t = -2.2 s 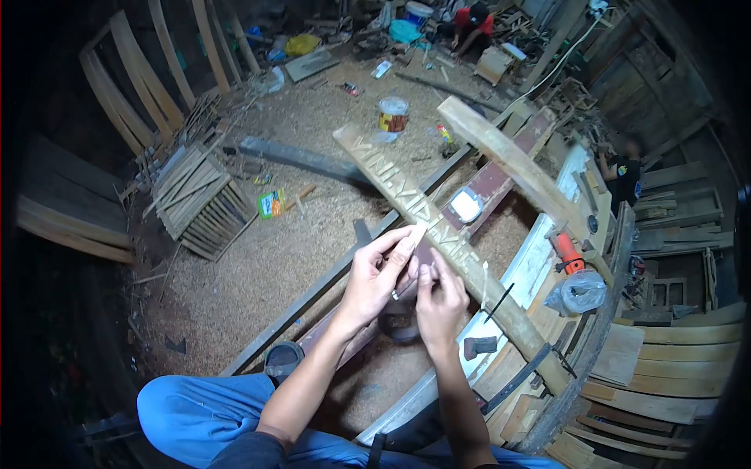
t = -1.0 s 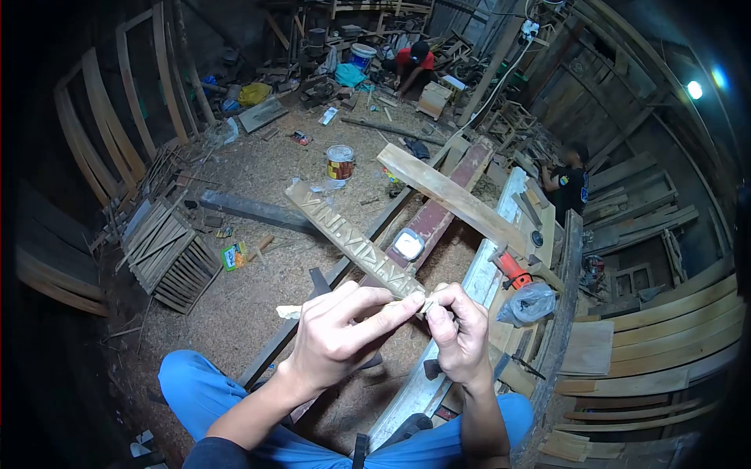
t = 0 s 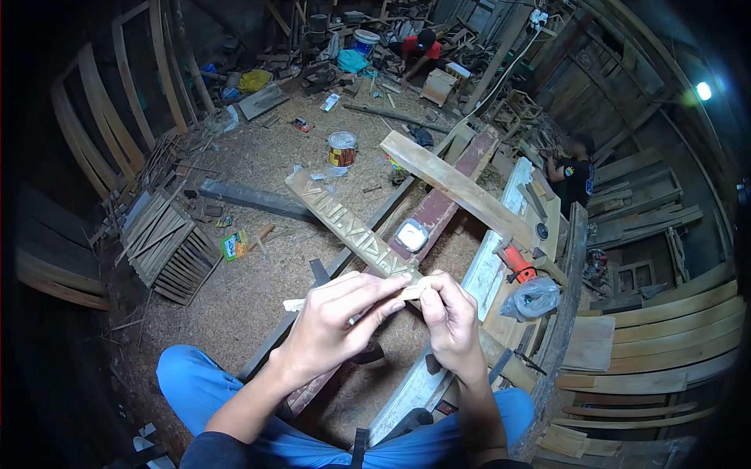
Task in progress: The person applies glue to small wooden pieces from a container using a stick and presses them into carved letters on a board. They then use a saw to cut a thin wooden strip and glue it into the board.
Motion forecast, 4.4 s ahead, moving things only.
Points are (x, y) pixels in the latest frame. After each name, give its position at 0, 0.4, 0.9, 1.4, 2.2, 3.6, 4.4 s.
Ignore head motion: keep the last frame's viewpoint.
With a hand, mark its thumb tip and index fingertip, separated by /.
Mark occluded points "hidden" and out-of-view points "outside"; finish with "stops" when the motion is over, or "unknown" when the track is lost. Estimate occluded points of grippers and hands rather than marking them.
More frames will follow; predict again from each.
thin wooden strip: (358, 300) (353, 300) (374, 318) (350, 312) (368, 321) (391, 300) (379, 307)
left hand: (392, 302)/(401, 277) (384, 300)/(394, 283) (397, 317)/(402, 298) (385, 316)/(396, 298) (401, 316)/(397, 300) (402, 297)/(398, 292) (403, 309)/(406, 295)
right hand: (421, 288)/(416, 286) (416, 289)/(413, 285) (422, 309)/(409, 314) (413, 299)/(424, 302) (427, 301)/(418, 302) (437, 287)/(417, 300) (416, 298)/(415, 289)

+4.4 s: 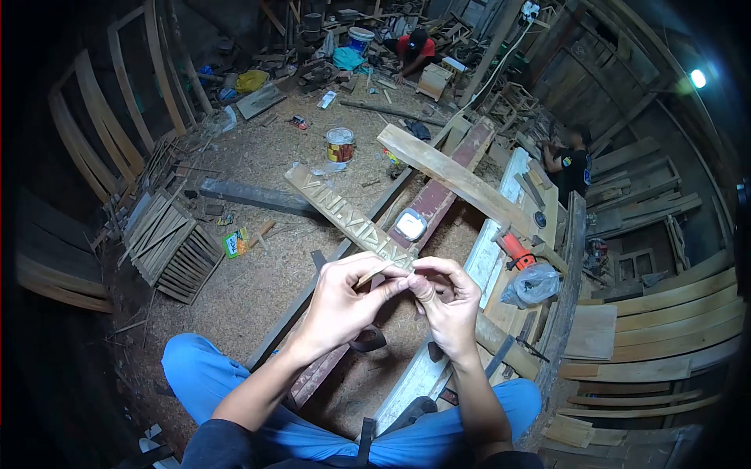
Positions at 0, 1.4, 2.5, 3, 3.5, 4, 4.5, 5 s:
thin wooden strip: (378, 281) (425, 307) (448, 316) (447, 317) (452, 313) (459, 309) stops
small wooden piece: hidden (481, 315) (490, 315) (489, 317) (475, 305) (418, 284) (411, 280) (409, 275)
left hand: (401, 283)/(403, 270) (468, 313)/(463, 306) (478, 316)/(478, 309) (475, 319)/(480, 306) (472, 311)/(476, 300) (411, 289)/(417, 280) (406, 279)/(407, 275) (404, 276)/(406, 271)
right hand: (413, 272)/(412, 264) (482, 321)/(487, 318) (489, 318)/(491, 311) (490, 320)/(491, 316) (475, 308)/(474, 304) (420, 286)/(419, 282) (413, 283)/(417, 279) (423, 291)/(426, 287)

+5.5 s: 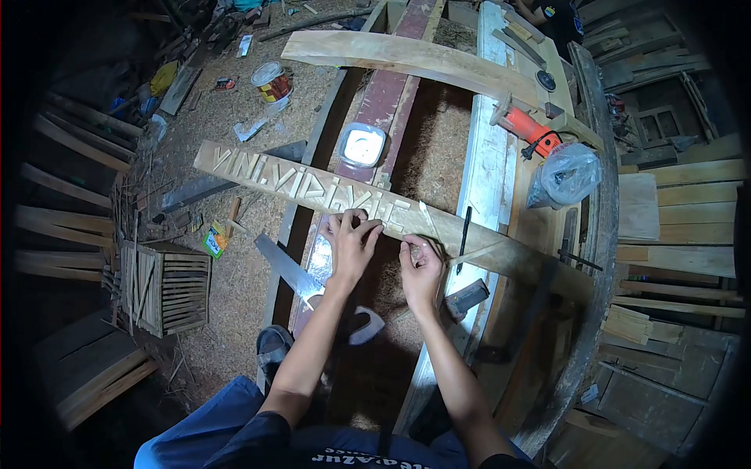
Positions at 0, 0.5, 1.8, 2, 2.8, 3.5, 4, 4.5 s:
left hand: (379, 229)/(377, 222) (381, 230)/(379, 218) (379, 230)/(377, 219) (374, 236)/(377, 222) (370, 240)/(381, 220) (366, 248)/(374, 227) stops
right hand: (404, 243)/(407, 236) (403, 241)/(404, 234) (398, 243)/(399, 232) (390, 252)/(391, 229) (388, 249)/(389, 224) (393, 256)/(392, 233) (393, 257)/(395, 235) (393, 257)/(397, 238)

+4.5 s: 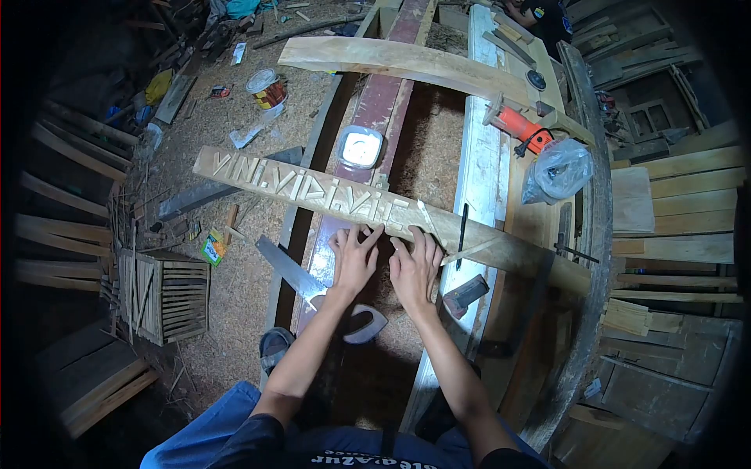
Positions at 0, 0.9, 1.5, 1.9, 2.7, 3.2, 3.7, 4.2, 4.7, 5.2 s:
small wooden piece: (385, 226) (386, 222) (380, 221) (384, 222) (379, 227) (387, 232) (392, 234) (393, 233) (396, 223) (405, 222)
glue-tipped wooden stick: (431, 226) (431, 226) (431, 226) (431, 226) (431, 226) (432, 221) (443, 213) (442, 204) (444, 204) (447, 232)
left hand: (372, 247)/(380, 224) (373, 245)/(382, 220) (374, 237)/(375, 215) (382, 231)/(378, 217) (374, 231)/(372, 226) (383, 235)/(380, 231) (388, 238)/(385, 235) (389, 238)/(387, 234) (391, 227)/(388, 224) (404, 228)/(401, 225)
right hand: (394, 255)/(397, 236) (397, 250)/(399, 232) (399, 250)/(401, 232) (400, 250)/(401, 232) (407, 245)/(410, 228) (434, 222)/(440, 211) (447, 225)/(440, 215) (433, 216)/(436, 208) (444, 216)/(438, 206) (459, 218)/(452, 209)

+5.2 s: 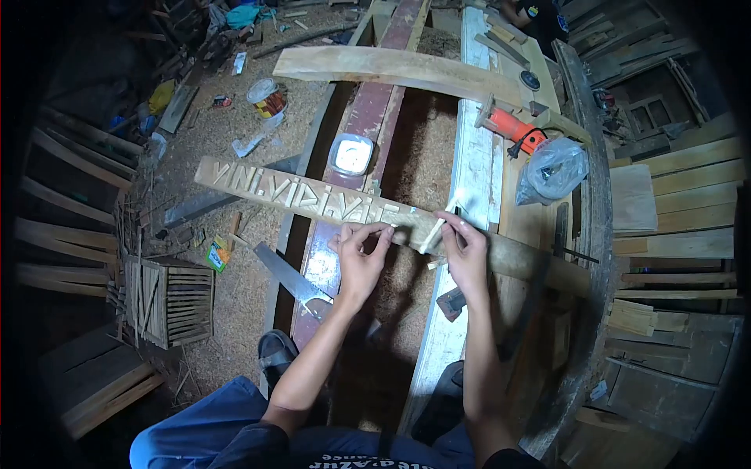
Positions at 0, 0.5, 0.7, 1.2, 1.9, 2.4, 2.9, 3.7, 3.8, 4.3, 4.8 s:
small wooden piece: (392, 226) (427, 234) (433, 234) (442, 254) (427, 268) (421, 258) (416, 262) (433, 270) stops
glue-tipped wooden stick: (433, 234) (478, 245) (489, 239) (481, 257) (446, 284) (496, 284) (467, 280) (471, 285) (471, 289) (466, 283) (466, 286)
left hand: (390, 231)/(388, 229) (423, 240)/(418, 228) (429, 245)/(425, 230) (432, 272)/(424, 255) (410, 275)/(380, 271) (409, 277)/(412, 264) (402, 281)/(407, 267) (415, 271)/(385, 277) (418, 271)/(381, 279) (414, 269)/(375, 275) (414, 272)/(374, 271)
right hand: (445, 221)/(438, 212) (484, 245)/(484, 230) (494, 240)/(495, 226) (481, 266)/(488, 251) (453, 305)/(451, 289) (490, 279)/(488, 265) (467, 290)/(475, 275) (480, 301)/(475, 276) (486, 303)/(479, 278) (480, 307)/(470, 275) (477, 312)/(470, 274)

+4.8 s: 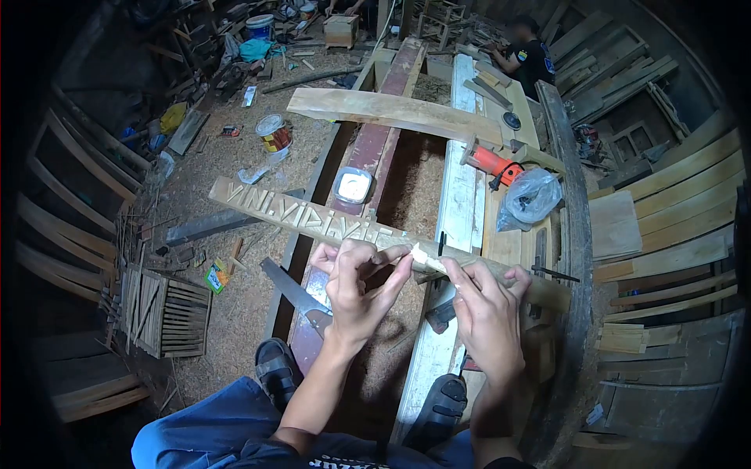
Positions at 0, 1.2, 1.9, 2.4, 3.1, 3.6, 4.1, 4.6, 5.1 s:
small wooden piece: (414, 250) (414, 256) (415, 257) (419, 264) (417, 268) (414, 269) (416, 270) (413, 271) (406, 266)
left hand: (403, 258)/(375, 244) (404, 262)/(388, 246) (407, 266)/(391, 248) (403, 270)/(380, 253) (402, 268)/(376, 257) (402, 270)/(369, 258) (400, 270)/(365, 262) (404, 270)/(361, 255) (397, 267)/(353, 252)
right hand: (454, 292)/(446, 257) (467, 292)/(452, 262) (464, 278)/(462, 263) (468, 272)/(458, 264) (462, 274)/(453, 268) (456, 271)/(448, 267) (460, 274)/(456, 268) (459, 277)/(452, 270) (453, 272)/(448, 264)

